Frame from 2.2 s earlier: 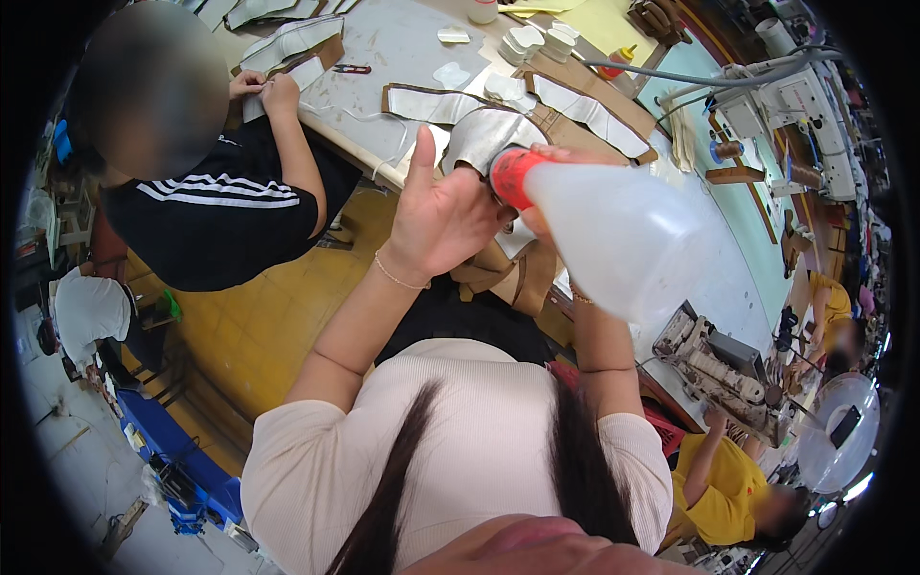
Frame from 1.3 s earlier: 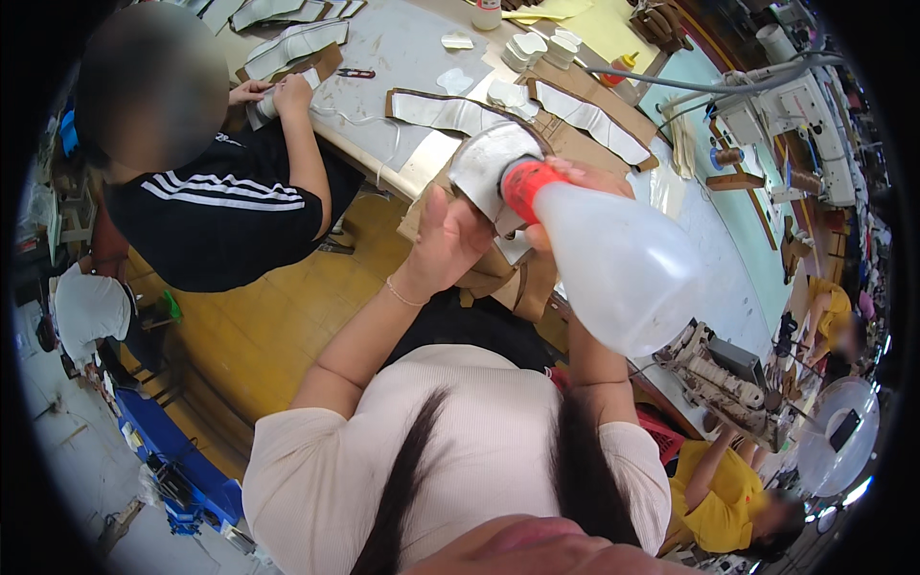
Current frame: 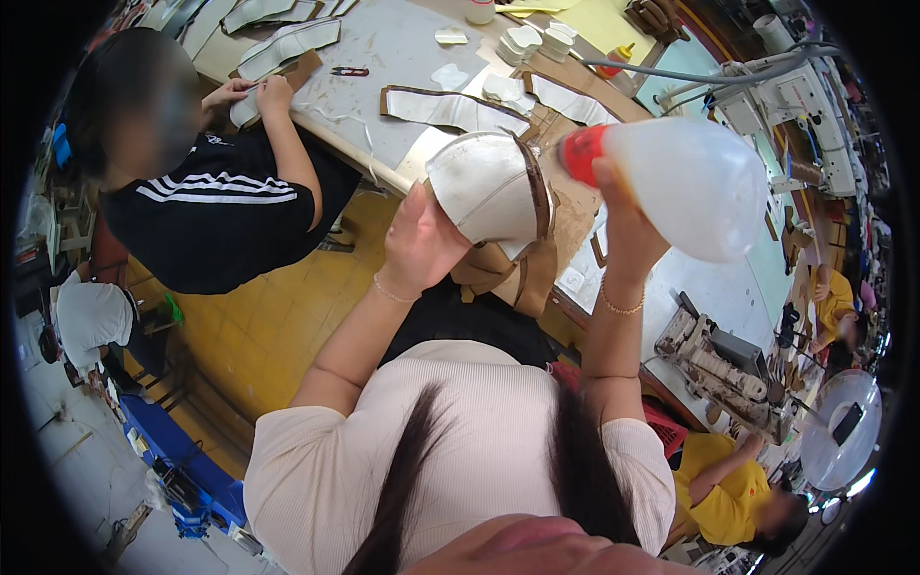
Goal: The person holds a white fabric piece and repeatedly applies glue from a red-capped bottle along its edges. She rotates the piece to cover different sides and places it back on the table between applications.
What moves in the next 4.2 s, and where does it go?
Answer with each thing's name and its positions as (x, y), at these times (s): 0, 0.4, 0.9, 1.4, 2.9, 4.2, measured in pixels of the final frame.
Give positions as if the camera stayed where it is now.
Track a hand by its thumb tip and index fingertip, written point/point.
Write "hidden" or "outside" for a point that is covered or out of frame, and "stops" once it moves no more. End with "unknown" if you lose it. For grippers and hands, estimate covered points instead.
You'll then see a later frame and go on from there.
red-capped glue bottle: (668, 180) (693, 202) (638, 168) (628, 210) (648, 175) (682, 187)
white fabric piece with brown edging: (489, 187) (490, 181) (484, 165) (482, 161) (484, 191) (490, 179)
left hand: (403, 181)/(485, 155) (389, 158)/(494, 148) (359, 144)/(498, 129) (342, 151)/(488, 125) (379, 163)/(480, 152) (399, 145)/(497, 137)
right hand: (600, 177)/(636, 151) (594, 170)/(637, 139) (547, 172)/(573, 141) (551, 196)/(568, 161) (574, 174)/(615, 145) (618, 178)/(642, 157)

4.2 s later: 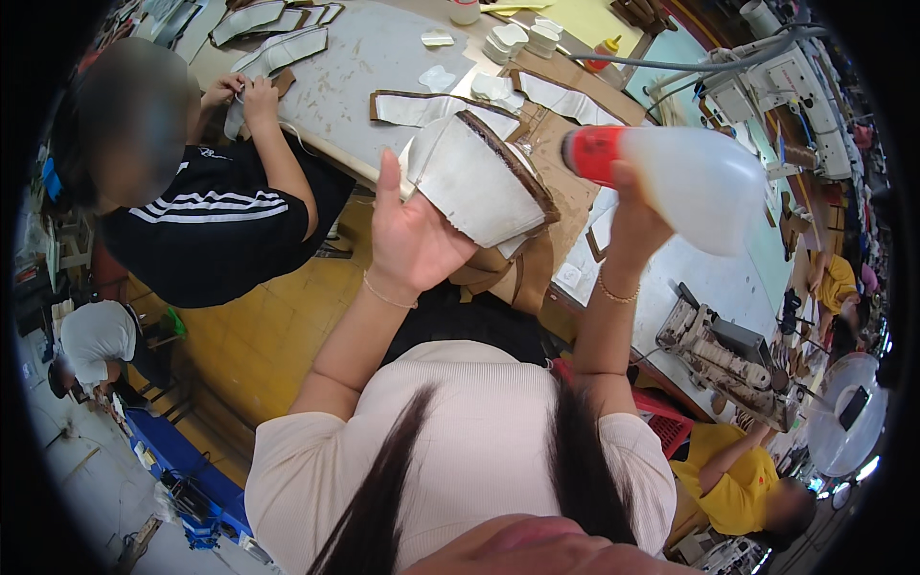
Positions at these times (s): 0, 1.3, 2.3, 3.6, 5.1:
red-capped glue bottle: (673, 180) (629, 106) (775, 215) (596, 157) (588, 202)
white fabric piece with brown edging: (479, 180) (491, 192) (630, 206) (640, 254) (640, 254)
white fabric piece with brown edging: hidden hidden (508, 131) (508, 131) (525, 201)
left hand: (382, 152)/(481, 138) (393, 141)/(482, 136) (535, 218)/(532, 182) (417, 139)/(408, 132) (515, 193)/(518, 187)
right hand: (606, 174)/(630, 151) (571, 111)/(598, 95) (791, 265)/(735, 176) (596, 155)/(578, 150) (591, 203)/(561, 199)

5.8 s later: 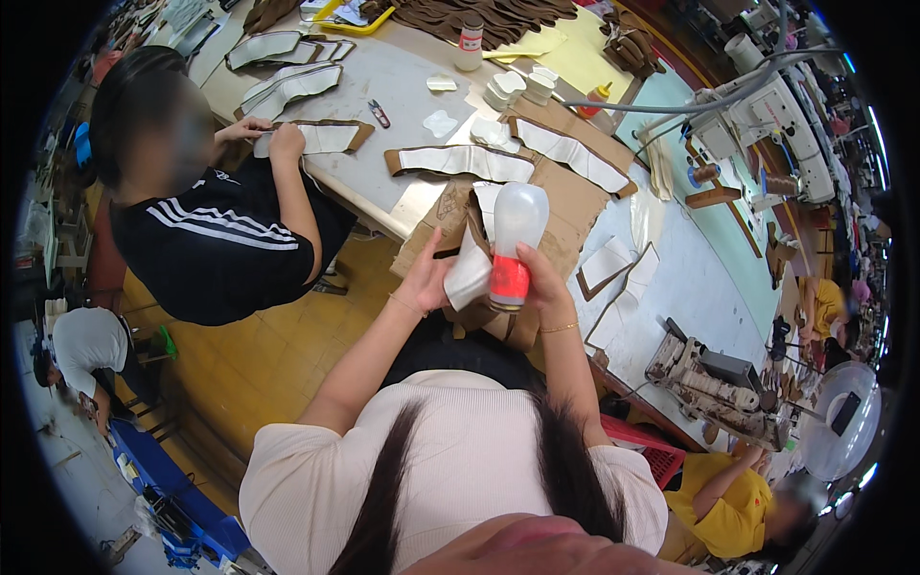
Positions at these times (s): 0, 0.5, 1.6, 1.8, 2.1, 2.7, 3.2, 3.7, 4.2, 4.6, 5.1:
red-capped glue bottle: (516, 241) (540, 259) (625, 241) (587, 282) (591, 290) (597, 305) (644, 207) (661, 229) (604, 301) (630, 236) (606, 209)
white fabric piece with brown edging: (469, 266) (458, 266) (477, 249) (476, 209) (483, 198) (496, 189) (482, 225) (458, 238) (455, 240) (448, 238) (444, 229)
left hand: (446, 231)/(480, 247) (436, 217)/(457, 207) (444, 211)/(490, 204) (436, 200)/(509, 205) (413, 183)/(507, 186) (393, 172)/(495, 171) (383, 179)/(475, 181) (371, 201)/(454, 202) (395, 225)/(454, 202) (376, 202)/(445, 191) (371, 201)/(445, 191)
right hand: (520, 245)/(497, 245) (549, 268)/(522, 253) (562, 231)/(600, 187) (507, 259)/(546, 198) (528, 259)/(547, 209) (530, 271)/(572, 210) (571, 196)/(609, 171) (612, 218)/(645, 186) (512, 291)/(559, 217) (546, 238)/(589, 197) (532, 208)/(568, 178)

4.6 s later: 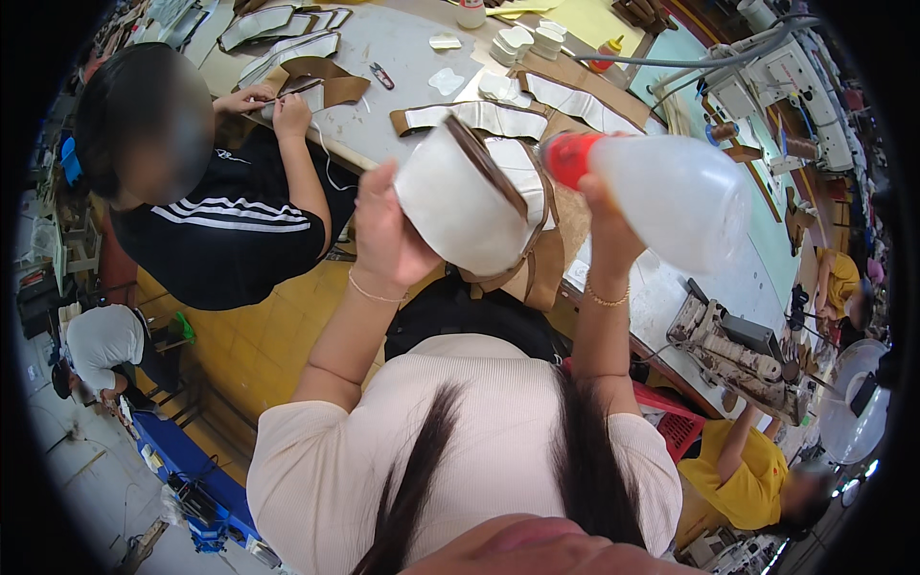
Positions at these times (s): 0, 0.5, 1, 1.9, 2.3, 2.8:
red-capped glue bottle: (654, 194) (627, 165) (649, 174) (615, 225) (629, 169) (652, 177)
white fabric piece with brown edging: (460, 198) (461, 190) (466, 172) (478, 160) (472, 167) (480, 158)
left hand: (382, 166)/(455, 152) (377, 166)/(456, 152) (379, 156)/(467, 147) (383, 164)/(516, 168) (351, 164)/(512, 153) (343, 158)/(504, 134)
right hand: (565, 196)/(609, 153) (549, 165)/(586, 133) (592, 161)/(612, 127) (534, 196)/(564, 147) (518, 197)/(560, 139) (592, 179)/(617, 145)

